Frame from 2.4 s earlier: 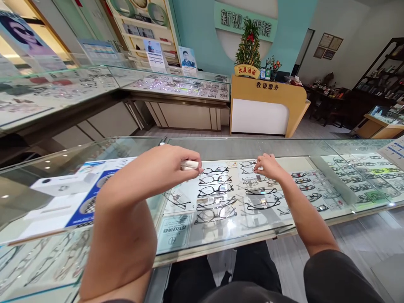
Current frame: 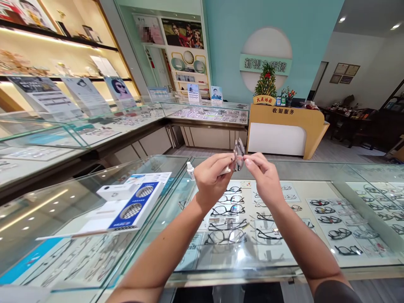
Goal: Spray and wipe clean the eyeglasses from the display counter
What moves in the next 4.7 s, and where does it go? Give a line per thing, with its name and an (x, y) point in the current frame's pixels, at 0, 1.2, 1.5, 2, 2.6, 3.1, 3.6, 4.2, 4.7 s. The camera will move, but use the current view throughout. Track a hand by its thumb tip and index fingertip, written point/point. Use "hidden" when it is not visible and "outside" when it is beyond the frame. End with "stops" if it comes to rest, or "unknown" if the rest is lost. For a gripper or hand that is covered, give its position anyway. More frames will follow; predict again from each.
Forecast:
dark thin-framed eyeglasses with tag: (239, 155) (244, 164) (247, 158) (248, 156) (270, 144) (280, 141) (281, 141) (275, 145) (264, 148)
cream cleaning cloth: (225, 170) (197, 161) (205, 162) (218, 167) (213, 161) (204, 183) (195, 198) stops
small white spray bottle: (191, 170) (191, 170) (191, 170) (191, 170) (191, 170) (191, 170) (191, 170) (191, 170) (189, 156)
left hand: (235, 162)/(238, 161) (207, 135)/(205, 139) (230, 146)/(225, 149) (241, 160)/(233, 162) (225, 148)/(221, 149) (207, 177)/(208, 176) (196, 166)/(189, 161) (200, 167)/(195, 167) (194, 126)/(201, 141)
right hand: (244, 160)/(237, 160) (243, 165)/(247, 172) (246, 159)/(247, 164) (248, 157)/(250, 162) (269, 143)/(269, 146) (280, 139)/(281, 144) (282, 139)/(284, 146) (279, 143)/(276, 148) (269, 148)/(268, 152)

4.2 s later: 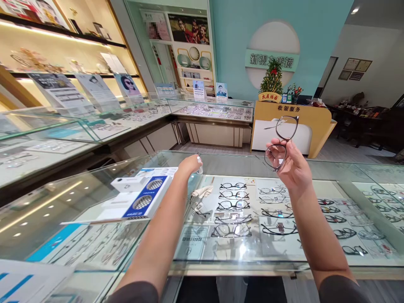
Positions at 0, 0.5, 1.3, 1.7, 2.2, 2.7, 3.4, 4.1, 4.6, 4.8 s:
dark thin-framed eyeglasses with tag: (282, 142) (271, 145) (256, 154) (245, 164) (247, 161) (255, 154) (258, 153) (259, 152) (260, 152) (263, 151)
small white spray bottle: (199, 165) (207, 148) (216, 152) (226, 163) (225, 162) (231, 164) (195, 156) (198, 167) (198, 171) (198, 171)
left hand: (206, 163)/(201, 162) (202, 122)/(208, 137) (205, 126)/(220, 164) (235, 149)/(227, 167) (238, 153)/(227, 171) (244, 156)/(230, 173) (201, 160)/(196, 160) (198, 176)/(198, 170) (195, 173)/(188, 160) (196, 169)/(194, 161)
right hand: (287, 140)/(283, 145) (276, 144)/(275, 149) (260, 152)/(260, 157) (245, 163)/(250, 167) (247, 162)/(252, 166) (257, 152)/(259, 158) (261, 152)/(264, 157) (262, 151)/(265, 155) (264, 151)/(266, 155) (266, 150)/(268, 154)

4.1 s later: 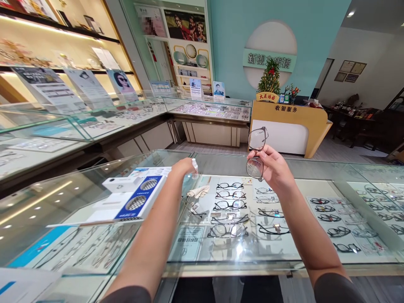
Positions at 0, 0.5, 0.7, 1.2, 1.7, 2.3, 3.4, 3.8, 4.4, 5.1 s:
dark thin-framed eyeglasses with tag: (256, 152) (258, 152) (260, 151) (264, 149) (266, 147) (261, 151) (257, 150) (257, 151) (254, 151) (253, 151)
cream cleaning cloth: (198, 192) (198, 192) (198, 192) (205, 188) (247, 161) (244, 165) (251, 171) (252, 171) (249, 171) (248, 170)
left hand: (195, 176)/(195, 170) (191, 173)/(185, 159) (193, 169)/(190, 160) (208, 186)/(205, 183) (243, 151)/(238, 152) (245, 153)/(245, 159) (258, 170)/(256, 168) (258, 173)/(254, 168) (251, 156)/(250, 164) (257, 162)/(252, 163)
right hand: (260, 151)/(262, 155) (261, 151)/(263, 155) (263, 150)/(265, 154) (267, 148)/(269, 153) (268, 144)/(270, 151) (263, 147)/(266, 154) (257, 150)/(258, 155) (257, 151)/(259, 155) (255, 153)/(256, 157) (255, 153)/(255, 155)

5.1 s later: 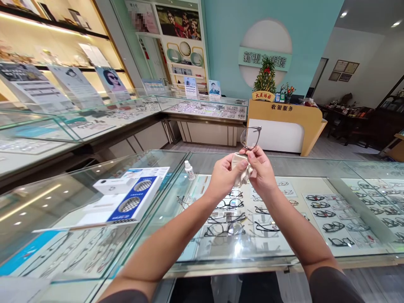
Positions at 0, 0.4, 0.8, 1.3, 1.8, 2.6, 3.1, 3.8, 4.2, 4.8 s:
dark thin-framed eyeglasses with tag: (249, 150) (254, 147) (245, 157) (239, 164) (233, 162) (251, 166) (239, 148) (244, 140) (241, 138) (240, 136)
cream cleaning cloth: (242, 167) (237, 160) (221, 153) (230, 159) (226, 159) (224, 166) (207, 159) (206, 157) (202, 159) (203, 153)
left hand: (252, 160)/(248, 162) (237, 146)/(238, 160) (216, 135)/(227, 147) (237, 151)/(239, 154) (230, 142)/(235, 152) (250, 173)/(237, 144) (237, 160)/(215, 130) (233, 154)/(218, 131) (231, 151)/(211, 129) (229, 148)/(213, 130)
right hand: (250, 152)/(250, 153) (257, 145)/(257, 151) (247, 156)/(250, 162) (238, 161)/(242, 166) (232, 167)/(234, 170) (252, 161)/(255, 167) (256, 160)/(257, 144) (256, 151)/(265, 135) (253, 150)/(260, 133) (255, 149)/(260, 133)

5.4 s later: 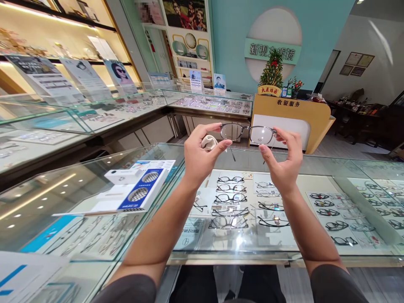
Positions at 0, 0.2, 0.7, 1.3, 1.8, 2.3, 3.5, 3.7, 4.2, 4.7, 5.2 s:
cream cleaning cloth: (209, 143) (208, 146) (211, 149) (211, 143) (216, 146) (213, 150) (215, 153) (218, 153) (217, 153) (214, 151) (211, 151)
left hand: (232, 141)/(222, 126) (234, 142)/(219, 126) (238, 145)/(220, 128) (234, 141)/(223, 126) (238, 146)/(224, 123) (238, 146)/(213, 123) (240, 156)/(215, 124) (243, 154)/(220, 125) (244, 153)/(220, 125) (241, 152)/(219, 124) (239, 153)/(216, 128)
right hand: (261, 145)/(269, 127) (262, 144)/(266, 127) (261, 144)/(261, 128) (263, 145)/(270, 127) (259, 149)/(271, 125) (258, 146)/(266, 124) (276, 138)/(271, 134) (275, 137)/(268, 139) (281, 134)/(269, 134) (278, 135)/(268, 135) (273, 135)/(265, 137)

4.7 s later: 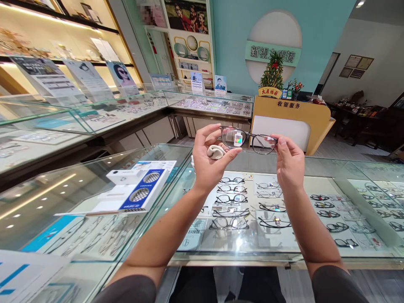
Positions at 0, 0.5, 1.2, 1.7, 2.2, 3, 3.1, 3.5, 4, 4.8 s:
dark thin-framed eyeglasses with tag: (249, 139) (248, 140) (247, 139) (246, 146) (246, 165) (250, 155) (253, 152) (264, 169) (265, 178) (265, 181)
cream cleaning cloth: (216, 152) (213, 152) (214, 147) (213, 153) (226, 167) (223, 167) (228, 165) (222, 161) (219, 205) (228, 211)
left hand: (242, 153)/(221, 126) (240, 154)/(218, 129) (237, 146)/(220, 130) (240, 155)/(221, 124) (242, 155)/(247, 151) (242, 143)/(247, 157) (243, 145)/(244, 155) (232, 161)/(218, 169) (223, 209)/(216, 215) (234, 221)/(229, 221)
right hand: (279, 137)/(268, 136) (274, 136)/(266, 138) (276, 137)/(267, 141) (273, 144)/(262, 143) (253, 162)/(243, 166) (256, 153)/(250, 156) (259, 151)/(254, 153) (273, 166)/(270, 169) (265, 178)/(267, 175) (270, 168)/(260, 160)

